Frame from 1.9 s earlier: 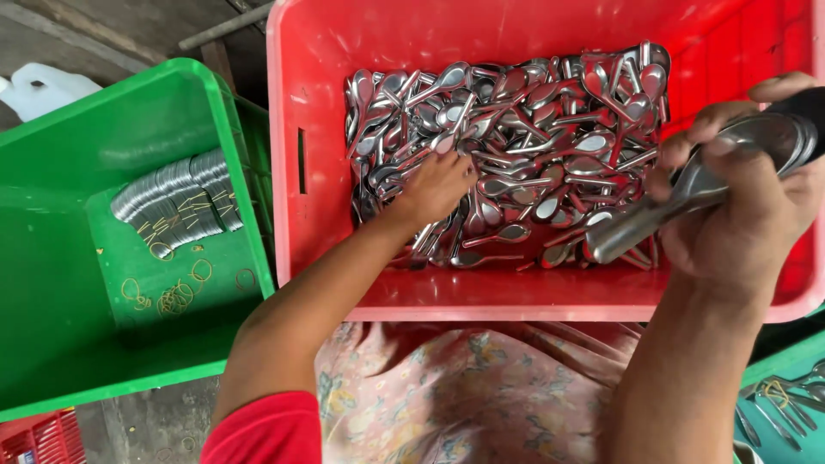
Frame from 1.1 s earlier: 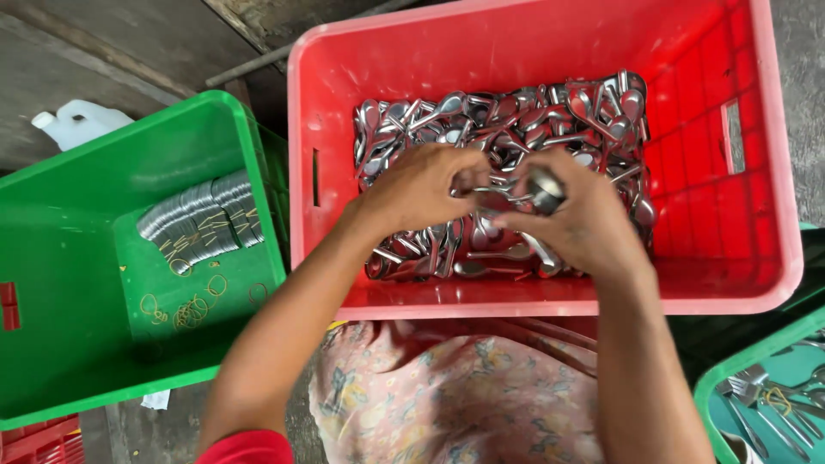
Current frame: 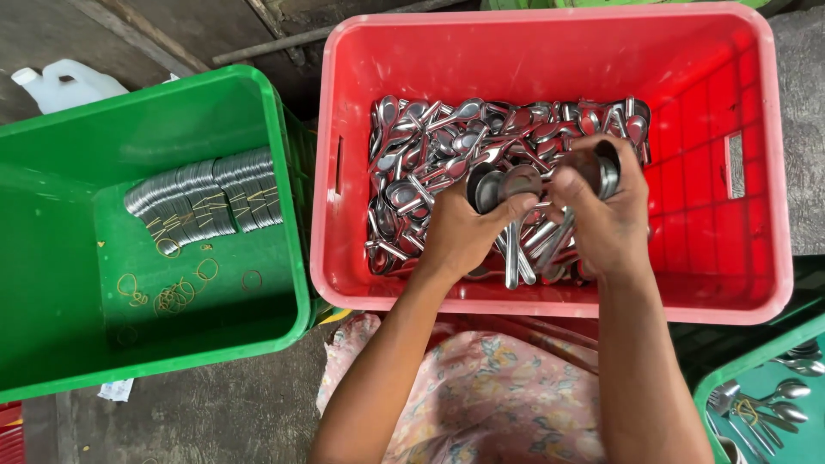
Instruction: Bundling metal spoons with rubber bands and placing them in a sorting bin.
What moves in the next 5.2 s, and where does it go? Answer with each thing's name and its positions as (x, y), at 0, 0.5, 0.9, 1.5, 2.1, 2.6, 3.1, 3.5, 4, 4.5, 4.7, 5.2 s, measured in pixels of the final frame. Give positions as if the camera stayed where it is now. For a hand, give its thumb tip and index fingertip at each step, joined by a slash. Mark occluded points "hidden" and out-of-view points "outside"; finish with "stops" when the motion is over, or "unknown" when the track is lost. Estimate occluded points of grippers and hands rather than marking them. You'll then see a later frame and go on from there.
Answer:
stack of metal spoons: (586, 187) (604, 185) (565, 193) (562, 212) (617, 184) (592, 186) (654, 171) (627, 178) (616, 180) (553, 185) (542, 195) (530, 183)
handful of metal spoons: (505, 213) (497, 196) (525, 234) hidden hidden hidden hidden hidden hidden hidden hidden hidden
handful of metal spoons: hidden hidden hidden hidden hidden hidden hidden hidden (404, 133) (510, 213) (502, 231) (495, 203)
left hand: (532, 201)/(511, 207) (502, 188)/(509, 198) (529, 217)/(531, 222) (552, 189)/(509, 250) (412, 196)/(415, 190) (552, 181)/(546, 193) (420, 154)/(410, 131) (410, 151)/(399, 136) (388, 124)/(385, 134) (501, 202)/(511, 205) (511, 220)/(523, 232) (492, 196)/(507, 201)
right hand: (557, 174)/(577, 146) (611, 149)/(622, 132) (544, 184)/(561, 158) (543, 204)/(560, 172) (612, 159)/(631, 135) (586, 159)/(618, 133) (655, 149)/(678, 121) (630, 155)/(644, 128) (599, 143)/(624, 131) (520, 168)/(550, 141) (499, 197)/(529, 158) (503, 174)/(537, 141)

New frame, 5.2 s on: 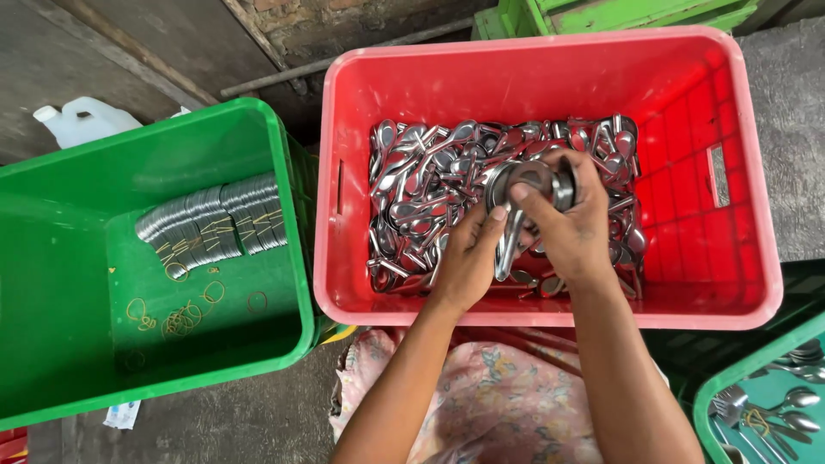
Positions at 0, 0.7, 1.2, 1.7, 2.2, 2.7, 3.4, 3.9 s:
stack of metal spoons: (539, 200) (598, 199) (592, 202) (587, 206) (600, 204) (652, 199) (336, 308) (211, 387)
handful of metal spoons: (505, 219) (503, 198) (501, 197) (499, 197) (486, 186) hidden hidden hidden
left hand: (503, 212)/(516, 217) (506, 216)/(513, 214) (505, 213)/(516, 220) (505, 216)/(519, 217) (485, 207)/(497, 224) (487, 257)/(478, 240) (312, 343)/(339, 371) (205, 436)/(243, 410)
right hand: (514, 191)/(545, 162) (591, 174)/(617, 153) (582, 185)/(612, 156) (578, 192)/(609, 161) (605, 190)/(630, 159) (654, 182)/(727, 118) (327, 322)/(321, 258) (196, 385)/(194, 360)

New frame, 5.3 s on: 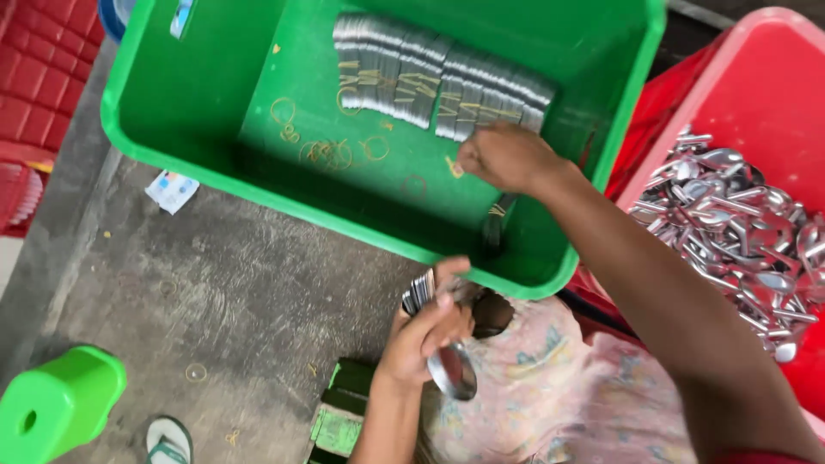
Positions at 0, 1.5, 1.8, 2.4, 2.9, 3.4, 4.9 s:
stack of metal spoons: (438, 338) (791, 327) outside outside (776, 263) (768, 222) outside
yellow rubber band: (455, 166) (783, 316) outside outside (733, 280) (752, 229) outside
left hand: (446, 297)/(463, 266) (789, 362)/outside outside outside (772, 300)/(786, 276) (794, 269)/(773, 249) (819, 332)/outside
right hand: (473, 166)/(476, 172) (822, 334)/outside outside outside outside outside outside

